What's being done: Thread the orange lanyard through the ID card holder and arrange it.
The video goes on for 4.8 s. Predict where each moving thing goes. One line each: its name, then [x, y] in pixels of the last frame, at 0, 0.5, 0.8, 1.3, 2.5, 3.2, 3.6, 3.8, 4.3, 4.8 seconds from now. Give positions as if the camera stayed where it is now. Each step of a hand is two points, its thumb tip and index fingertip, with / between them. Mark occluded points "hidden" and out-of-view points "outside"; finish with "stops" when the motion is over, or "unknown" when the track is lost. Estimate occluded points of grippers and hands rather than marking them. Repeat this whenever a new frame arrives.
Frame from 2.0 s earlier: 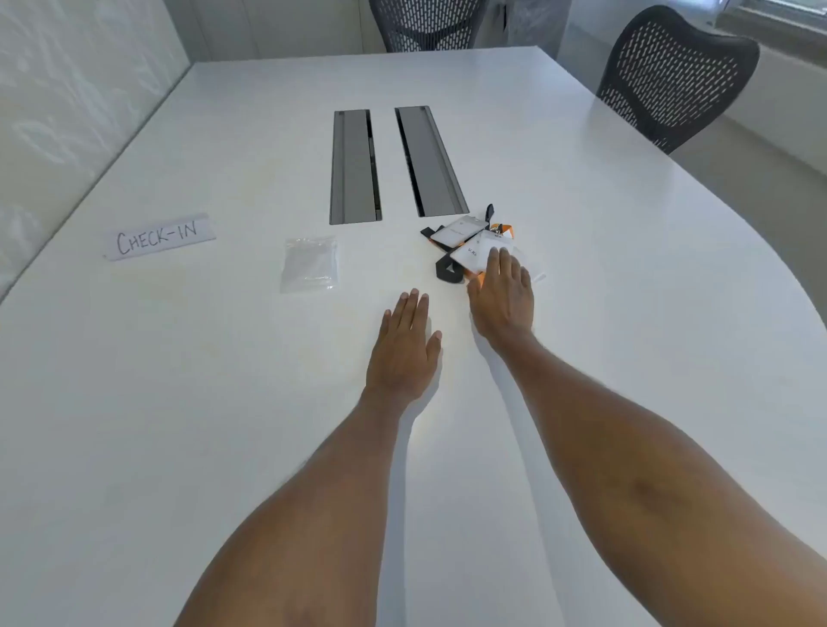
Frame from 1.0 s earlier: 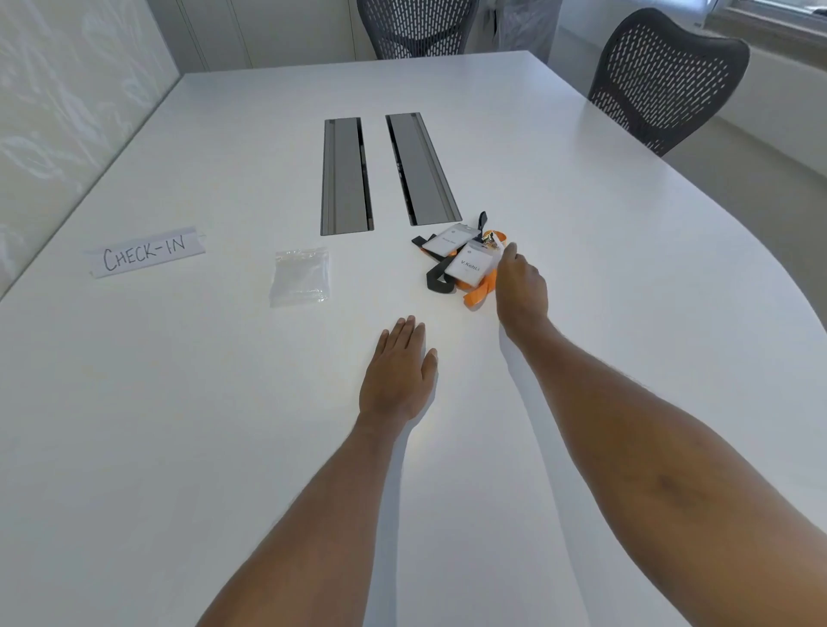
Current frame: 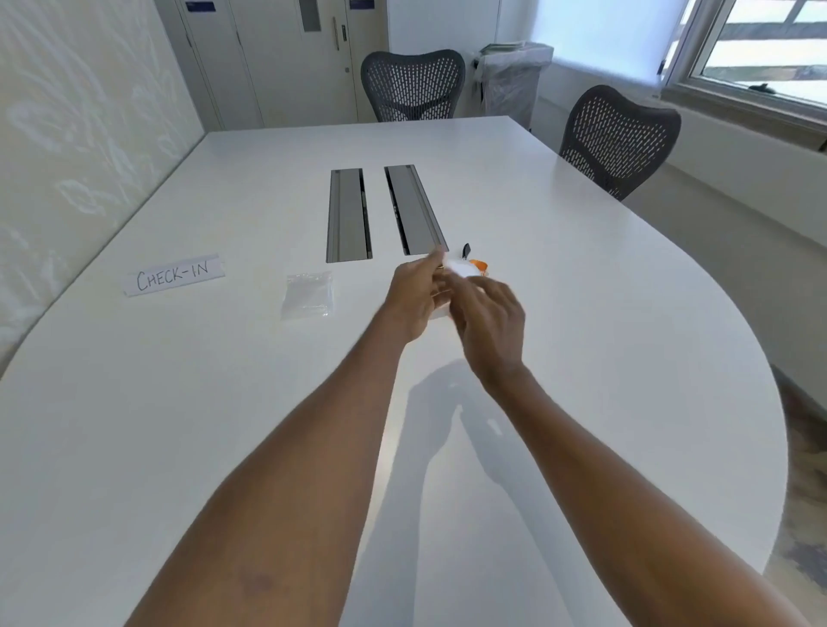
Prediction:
ID card holder with orange lanyard: [456, 268] [441, 263] [420, 265] [388, 294] [368, 306] [373, 312] [381, 341] [385, 355] [375, 359] [382, 331]
left hand: [442, 254]/[455, 267] [427, 256]/[432, 247] [416, 253]/[425, 256] [389, 269]/[425, 287] [353, 303]/[347, 299] [359, 314]/[354, 313] [358, 343]/[357, 328] [360, 353]/[361, 342] [350, 351]/[369, 337] [357, 328]/[362, 316]
right hand: [464, 291]/[457, 277] [457, 285]/[463, 250] [460, 252]/[445, 253] [439, 234]/[431, 239] [383, 356]/[364, 370] [403, 353]/[397, 350] [413, 293]/[410, 297] [422, 279]/[422, 281] [405, 328]/[401, 337] [376, 360]/[354, 354]

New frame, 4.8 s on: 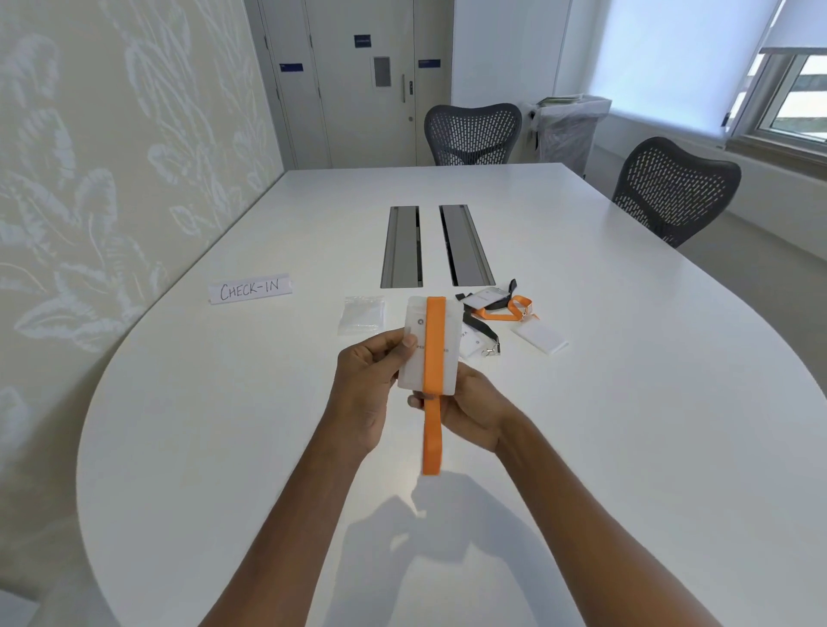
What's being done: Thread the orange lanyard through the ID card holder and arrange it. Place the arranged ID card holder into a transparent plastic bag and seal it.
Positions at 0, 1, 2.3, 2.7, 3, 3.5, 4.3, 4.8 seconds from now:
ID card holder with orange lanyard: [432, 345] [420, 352] [457, 427] [467, 440] [471, 439] [470, 440] [456, 427] [456, 427]
left hand: [410, 341]/[415, 330] [403, 351]/[408, 357] [447, 419]/[435, 399] [466, 435]/[441, 409] [469, 431]/[442, 409] [462, 426]/[439, 404] [345, 386]/[341, 369] [353, 383]/[345, 366]
right hand: [423, 372]/[405, 364] [430, 390]/[408, 399] [450, 390]/[451, 393] [462, 403]/[465, 407] [474, 406]/[471, 404] [485, 402]/[478, 401] [391, 354]/[390, 355] [381, 310]/[386, 318]

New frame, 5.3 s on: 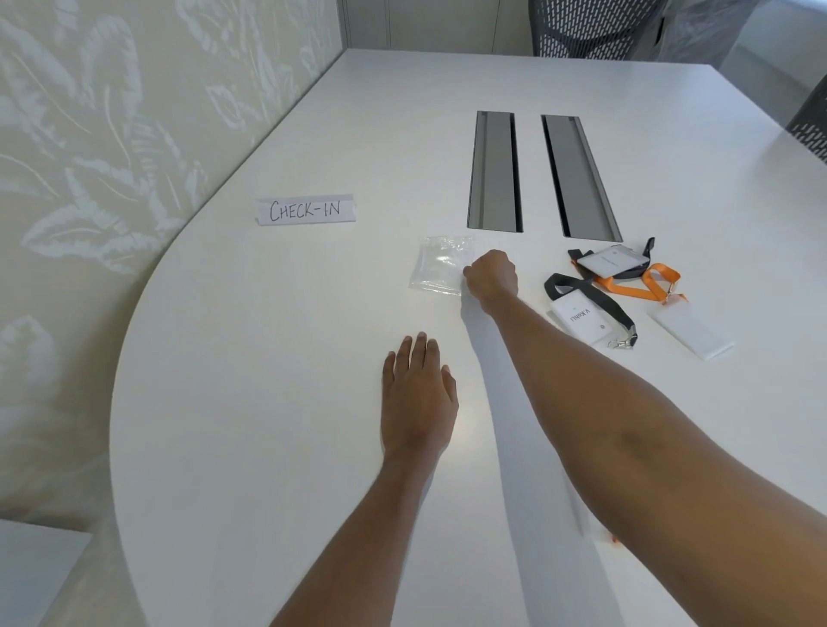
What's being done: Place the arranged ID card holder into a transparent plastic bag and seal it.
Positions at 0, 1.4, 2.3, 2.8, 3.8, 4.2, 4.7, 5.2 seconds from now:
transparent plastic bag: [442, 264] [496, 367] [533, 435] [535, 434] [560, 466] [554, 486] [544, 494] [484, 446]
left hand: [438, 368]/[427, 342] [464, 368]/[456, 343] [534, 454]/[536, 446] [555, 480]/[552, 478] [541, 473]/[552, 465] [538, 479]/[548, 473] [515, 464]/[524, 449] [465, 430]/[480, 402]
right hand: [479, 277]/[481, 274] [541, 363]/[526, 361] [541, 472]/[540, 451] [547, 490]/[551, 492] [576, 487]/[577, 471] [581, 471]/[571, 475] [572, 493]/[592, 492] [640, 445]/[642, 431]

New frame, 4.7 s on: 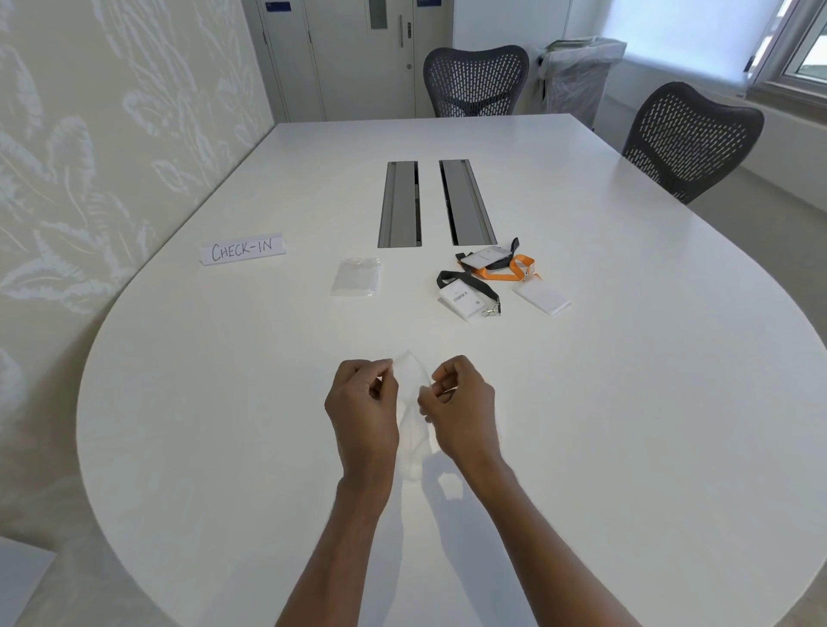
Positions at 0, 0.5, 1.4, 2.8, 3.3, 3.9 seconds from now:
ID card holder with orange lanyard: [460, 392] [460, 392] [457, 348] [421, 372] [417, 378] [412, 385]
transparent plastic bag: [411, 398] [370, 376] [403, 386] [420, 382] [421, 369] [412, 391]
left hand: [384, 376]/[387, 363] [350, 360]/[356, 339] [388, 368]/[392, 362] [409, 370]/[416, 358] [411, 369]/[420, 374] [392, 352]/[395, 341]
right hand: [426, 391]/[434, 383] [485, 364]/[489, 357] [470, 361]/[468, 354] [423, 374]/[436, 372] [423, 385]/[411, 380] [431, 370]/[418, 361]

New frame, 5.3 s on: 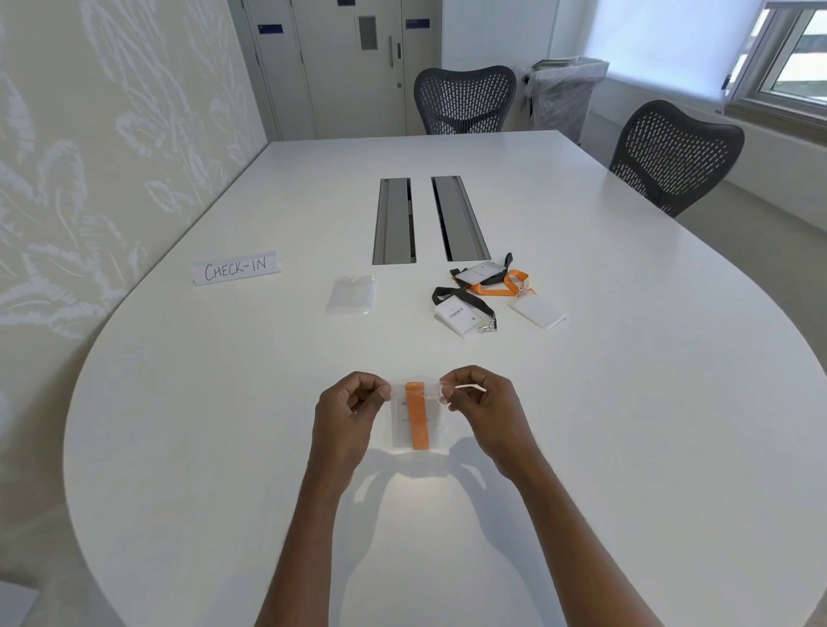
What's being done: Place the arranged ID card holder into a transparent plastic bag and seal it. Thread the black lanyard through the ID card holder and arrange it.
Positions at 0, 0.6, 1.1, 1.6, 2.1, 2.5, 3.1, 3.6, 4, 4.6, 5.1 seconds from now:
ID card holder with orange lanyard: [416, 415] [408, 422] [365, 414] [349, 393] [294, 373] [283, 371] [280, 379] stops
transparent plastic bag: [416, 415] [409, 422] [364, 417] [357, 393] [302, 377] [290, 375] [280, 381] stops
ID card holder with black lanyard: [459, 314] [459, 314] [459, 314] [459, 314] [459, 314] [459, 314] [459, 314] [453, 312] [448, 324] [412, 366] [411, 356]
left hand: [387, 390]/[389, 389] [415, 391]/[416, 389] [369, 379]/[367, 366] [344, 378]/[342, 365] [293, 393]/[298, 367] [281, 387]/[290, 362] [425, 366]/[415, 336] [438, 362]/[430, 342] [432, 354]/[423, 335] [392, 361]/[387, 350] [389, 353]/[383, 350]
right hand: [448, 390]/[443, 388] [434, 388]/[438, 374] [371, 417]/[389, 391] [360, 405]/[358, 394] [377, 408]/[369, 394] [374, 423]/[372, 404] [456, 374]/[460, 352] [453, 332]/[469, 316] [445, 336]/[464, 321] [427, 387]/[436, 339] [448, 349]/[440, 341]

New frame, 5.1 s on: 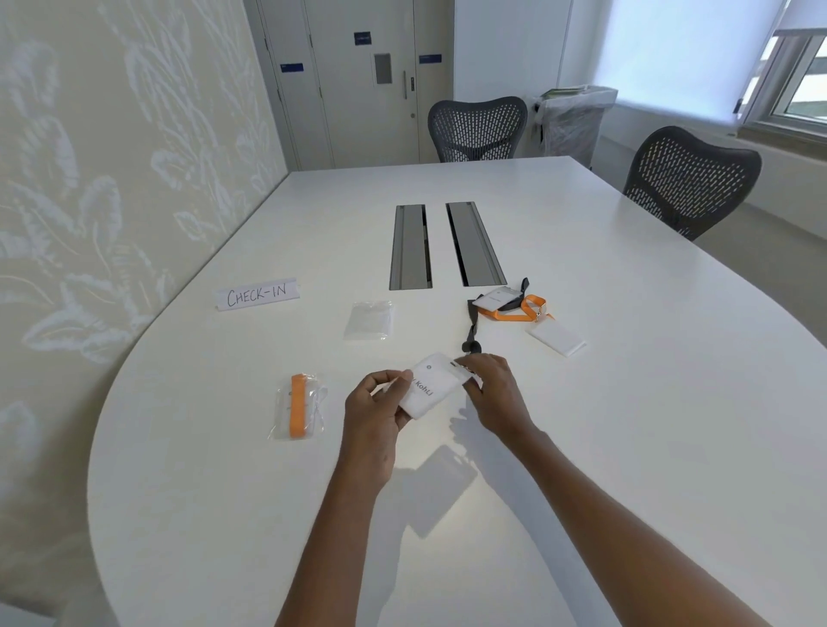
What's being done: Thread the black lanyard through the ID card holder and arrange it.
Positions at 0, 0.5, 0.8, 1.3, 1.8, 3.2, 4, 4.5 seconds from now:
ID card holder with black lanyard: [430, 384] [427, 352] [425, 320] [429, 322] [430, 329] [444, 387] [441, 398] [452, 385]
left hand: [409, 381]/[403, 378] [417, 359]/[425, 341] [413, 332]/[416, 318] [419, 332]/[419, 322] [420, 337]/[416, 323] [434, 393]/[434, 374] [425, 394]/[434, 377] [439, 382]/[445, 367]
right hand: [467, 376]/[459, 368] [454, 328]/[435, 316] [435, 357]/[415, 360] [432, 371]/[412, 386] [440, 377]/[419, 399] [481, 326]/[493, 326] [508, 283]/[507, 286] [486, 347]/[471, 338]

